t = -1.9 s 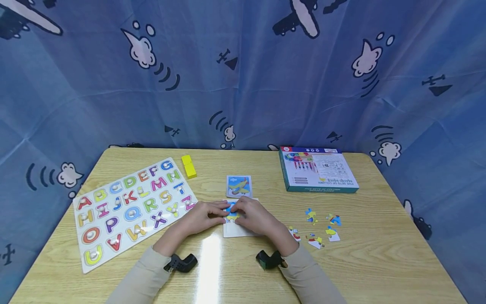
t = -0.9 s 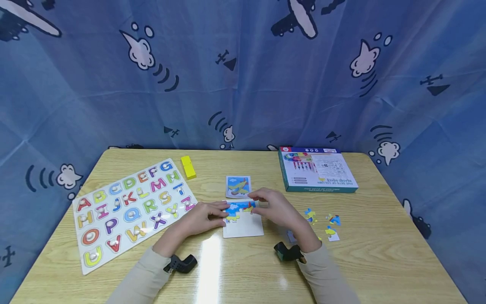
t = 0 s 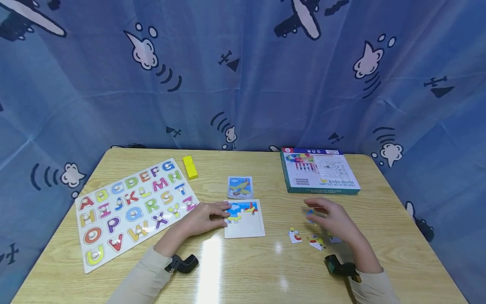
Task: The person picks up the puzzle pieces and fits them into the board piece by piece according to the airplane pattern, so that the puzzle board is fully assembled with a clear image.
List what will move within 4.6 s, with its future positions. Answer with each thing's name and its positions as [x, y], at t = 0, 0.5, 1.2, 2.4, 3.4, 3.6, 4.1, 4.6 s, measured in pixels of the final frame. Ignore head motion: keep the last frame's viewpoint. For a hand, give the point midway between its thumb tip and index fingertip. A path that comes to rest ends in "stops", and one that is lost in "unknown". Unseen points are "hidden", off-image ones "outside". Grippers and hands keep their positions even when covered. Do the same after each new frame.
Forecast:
yellow fuselage jigsaw piece: [311, 215] [312, 216] [312, 216] [312, 217] [270, 212] [262, 211] [248, 215] [242, 218]
right hand: [313, 207] [319, 212] [322, 217] [322, 217] [281, 212] [272, 211] [257, 213] [252, 216]

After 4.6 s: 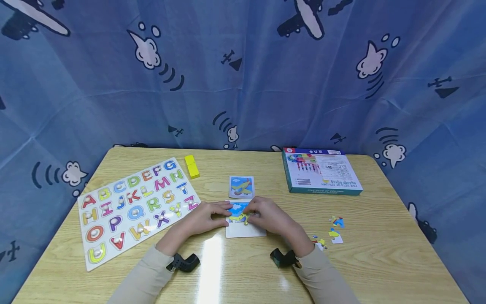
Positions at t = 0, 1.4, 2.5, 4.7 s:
mostly blue jigsaw piece: [337, 222] [337, 222] hidden [316, 215]
right hand: [253, 216] [253, 217] [325, 209] [322, 214]

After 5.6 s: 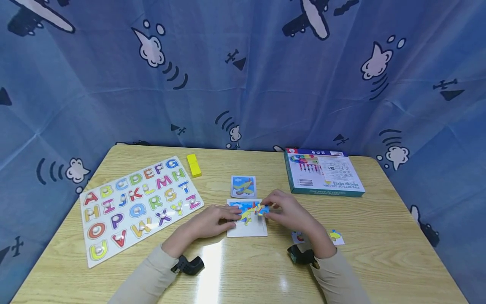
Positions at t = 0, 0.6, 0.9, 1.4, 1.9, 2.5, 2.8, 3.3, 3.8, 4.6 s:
right hand: [270, 210] [263, 216] [263, 216] [263, 216] [263, 216] [263, 216] [262, 218] [262, 220] [263, 219] [301, 223]

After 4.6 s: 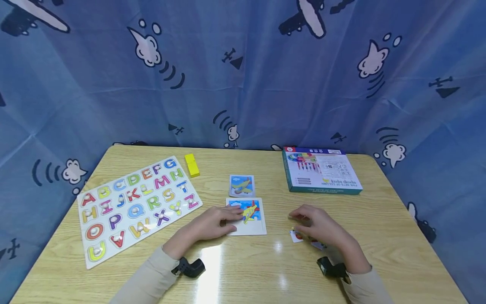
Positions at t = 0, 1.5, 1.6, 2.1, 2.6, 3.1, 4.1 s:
white and red jigsaw corner piece: [296, 236] [295, 235] [294, 235] [284, 231] [255, 225] [239, 227] [236, 223]
right hand: [299, 221] [303, 235] [303, 235] [293, 230] [263, 225] [249, 226] [245, 222]

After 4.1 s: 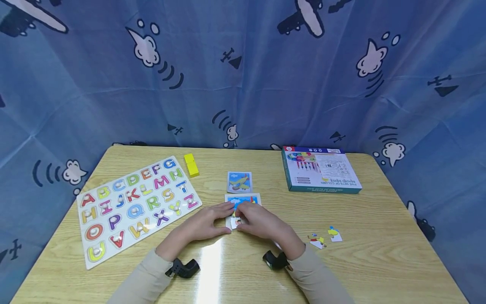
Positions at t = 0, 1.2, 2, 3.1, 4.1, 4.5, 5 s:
right hand: [245, 221] [243, 222] [243, 227] [270, 213] [259, 231] [259, 231] [275, 222]

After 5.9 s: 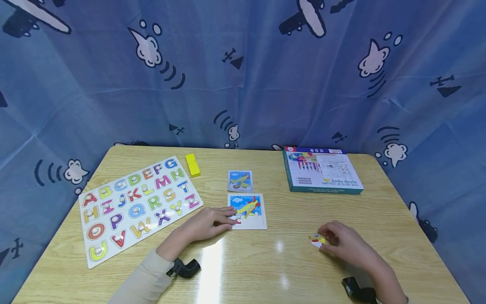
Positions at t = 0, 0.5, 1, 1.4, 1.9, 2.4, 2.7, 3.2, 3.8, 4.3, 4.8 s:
white, yellow and red jigsaw piece: [318, 241] [318, 240] [317, 240] [314, 234] [291, 219] [260, 215] [250, 218] [247, 220] stops
right hand: [326, 240] [327, 243] [326, 242] [322, 234] [299, 218] [268, 214] [258, 218] [254, 219] stops

